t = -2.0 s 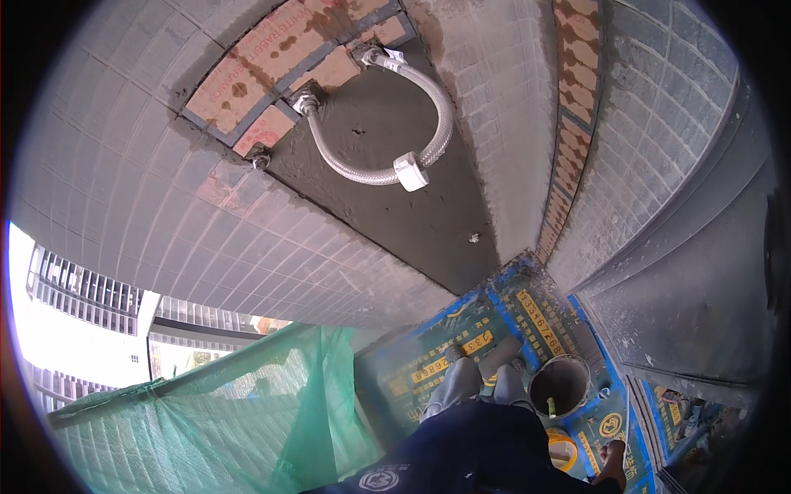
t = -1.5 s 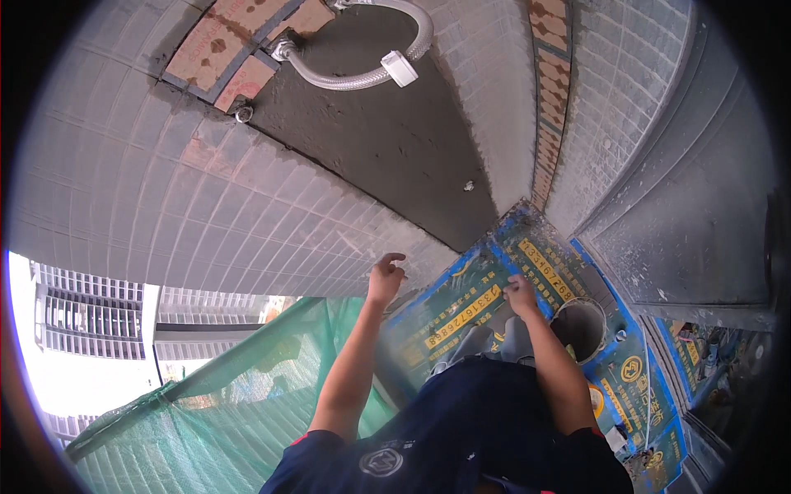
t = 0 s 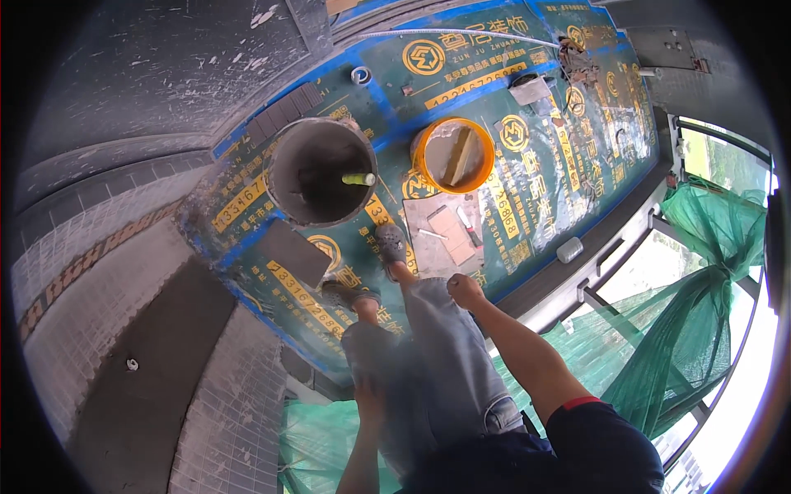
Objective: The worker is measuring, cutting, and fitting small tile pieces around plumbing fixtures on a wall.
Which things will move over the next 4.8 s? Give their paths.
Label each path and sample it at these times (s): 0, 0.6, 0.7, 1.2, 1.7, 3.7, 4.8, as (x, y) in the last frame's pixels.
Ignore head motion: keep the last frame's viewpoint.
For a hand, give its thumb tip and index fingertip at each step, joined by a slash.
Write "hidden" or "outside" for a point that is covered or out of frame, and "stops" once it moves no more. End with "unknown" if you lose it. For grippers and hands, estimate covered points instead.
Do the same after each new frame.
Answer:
paper-backed tile sheet: (451, 235) (451, 235) (451, 235) (448, 239) (477, 251) (386, 332) (244, 459)
knife with red and black handle: (468, 227) (468, 227) (468, 227) (468, 227) (468, 227) hidden (267, 484)
left hand: (384, 389)/(369, 373) (365, 376)/(351, 371) (362, 380)/(348, 374) (358, 383)/(344, 376) (368, 381)/(356, 373) (366, 348)/(367, 329) outside/(224, 479)
right hand: (446, 285)/(447, 285) (445, 249)/(450, 244) (436, 241)/(445, 233) (437, 223)/(450, 214) (471, 254)/(473, 253) unknown

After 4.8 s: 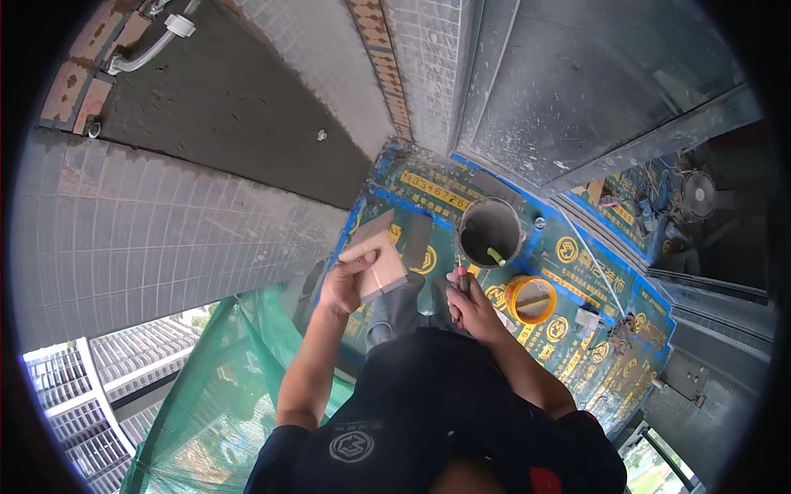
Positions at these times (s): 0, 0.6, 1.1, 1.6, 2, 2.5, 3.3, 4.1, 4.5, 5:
paper-backed tile sheet: (374, 258) (392, 283) (387, 305) (396, 313) (396, 291) (406, 305) (405, 307) (400, 322) (403, 327) (400, 321)
knife with red and black handle: (461, 272) (442, 304) (429, 300) (443, 290) (434, 298) (435, 330) (442, 319) (439, 331) (446, 316) (434, 312)
left hand: (373, 256)/(380, 245) (393, 275)/(403, 258) (381, 297)/(390, 278) (397, 308)/(399, 284) (406, 318)/(403, 293) (394, 315)/(408, 288) (395, 312)/(403, 283) (389, 330)/(399, 293) (395, 337)/(402, 297) (399, 337)/(402, 295)
right hand: (450, 296)/(450, 287) (466, 316)/(459, 310) (455, 317)/(447, 307) (460, 310)/(456, 299) (423, 322)/(432, 312) (441, 344)/(441, 333) (450, 338)/(458, 326) (452, 348)/(457, 338) (454, 338)/(460, 329) (449, 326)/(455, 321)

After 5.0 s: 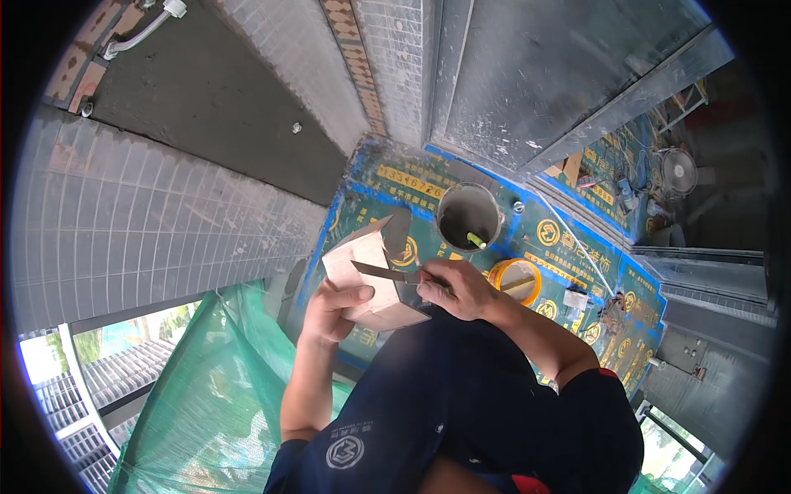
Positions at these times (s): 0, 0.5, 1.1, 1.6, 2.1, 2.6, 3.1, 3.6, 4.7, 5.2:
paper-backed tile sheet: (370, 279) (364, 264) (369, 271) (370, 281) (373, 290) (368, 286) (367, 282) (335, 281) (332, 295) (340, 305)
knife with red and black handle: (408, 277) (405, 258) (410, 279) (434, 258) (408, 283) (428, 267) (413, 274) (404, 251) (373, 294) (382, 290)
left hand: (369, 293)/(372, 255) (380, 298)/(371, 258) (356, 275)/(363, 258) (354, 277)/(368, 256) (353, 283)/(373, 262) (356, 279)/(370, 260) (368, 289)/(371, 273) (329, 283)/(332, 261) (318, 295)/(324, 273) (327, 300)/(339, 271)
right hand: (422, 282)/(429, 279) (397, 279)/(413, 275) (416, 294)/(424, 279) (435, 275)/(445, 276) (417, 296)/(421, 285) (417, 288)/(421, 275) (405, 290)/(421, 291) (389, 269)/(398, 257) (379, 310)/(393, 289) (385, 301)/(400, 287)

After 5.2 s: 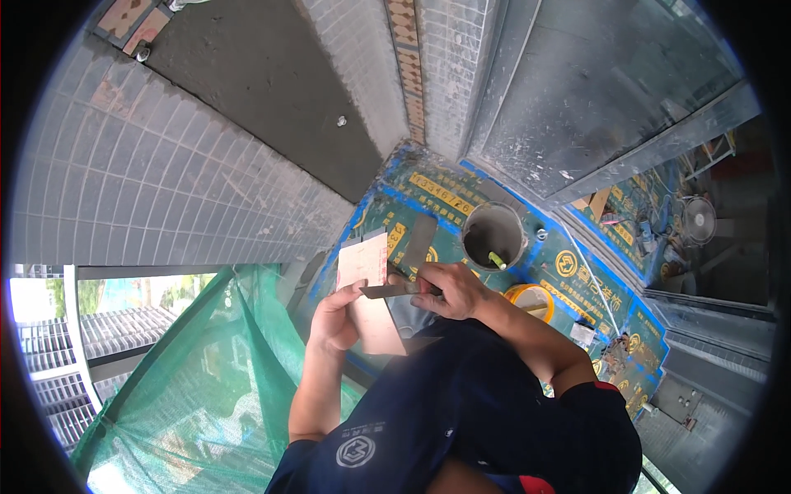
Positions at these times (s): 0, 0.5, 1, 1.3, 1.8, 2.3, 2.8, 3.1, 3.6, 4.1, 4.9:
paper-backed tile sheet: (370, 296) (379, 300) (384, 300) (387, 297) (383, 296) (379, 288) (378, 286) (377, 290) (369, 289) (370, 291) (380, 279)
knife with red and black handle: (412, 289) (420, 284) (421, 291) (418, 293) (428, 278) (425, 271) (411, 285) (418, 281) (445, 255) (450, 237) (443, 230)
left hand: (359, 289)/(372, 264) (368, 288)/(384, 271) (370, 286)/(389, 273) (376, 287)/(394, 270) (372, 285)/(386, 269) (374, 280)/(377, 262) (374, 284)/(376, 266) (376, 286)/(377, 267) (369, 288)/(370, 268) (372, 293)/(373, 268) (379, 297)/(377, 287)
right hand: (414, 300)/(430, 289) (423, 293)/(436, 282) (425, 301)/(431, 287) (418, 304)/(434, 287) (429, 291)/(441, 281) (426, 284)/(440, 277) (417, 294)/(432, 285) (419, 289)/(431, 281) (443, 267)/(452, 266) (445, 247)/(449, 253) (424, 247)/(428, 256)

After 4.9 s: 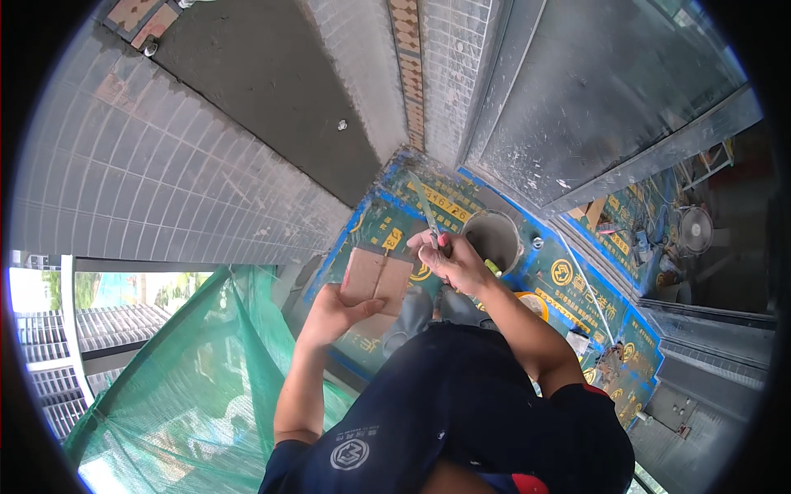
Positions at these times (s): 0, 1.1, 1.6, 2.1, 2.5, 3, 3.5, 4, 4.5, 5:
paper-backed tile sheet: (376, 282) (394, 259) (385, 271) (382, 278) (378, 287) (388, 291) (409, 292) (395, 264) (384, 264) (395, 277)
knife with red and black handle: (439, 235) (426, 261) (428, 289) (423, 290) (437, 280) (450, 279) (439, 268) (440, 287) stops
left hand: (374, 299)/(372, 289) (398, 264)/(404, 256) (386, 281)/(388, 271) (385, 288)/(387, 268) (385, 296)/(387, 273) (398, 304)/(398, 278) (375, 278)/(409, 266) (392, 281)/(395, 262) (392, 287)/(390, 262) (394, 288)/(390, 262)
right hand: (420, 251)/(423, 260) (411, 273)/(427, 269) (432, 296)/(442, 291) (431, 294)/(440, 289) (440, 291)/(444, 285) (437, 288)/(439, 287) (424, 298)/(422, 295) (432, 305)/(447, 289) stops

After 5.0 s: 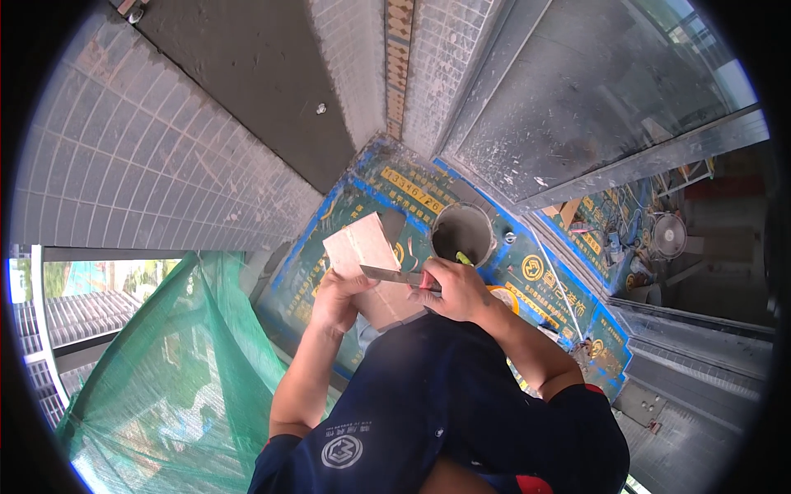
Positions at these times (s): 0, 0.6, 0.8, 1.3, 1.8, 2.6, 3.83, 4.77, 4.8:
paper-backed tile sheet: (373, 269) (379, 283) (379, 283) (368, 281) (371, 280) hidden (366, 283) stops
knife with red and black handle: (414, 279) (421, 279) (412, 277) (433, 260) (403, 283) (406, 283) (406, 289) (396, 277) (399, 272)
right hand: (410, 297)/(429, 283) (417, 296)/(435, 283) (411, 290)/(428, 278) (430, 274)/(444, 272) (406, 297)/(423, 283) (407, 298)/(426, 284) (407, 302)/(427, 291) (405, 282)/(419, 282) (403, 281)/(417, 280)

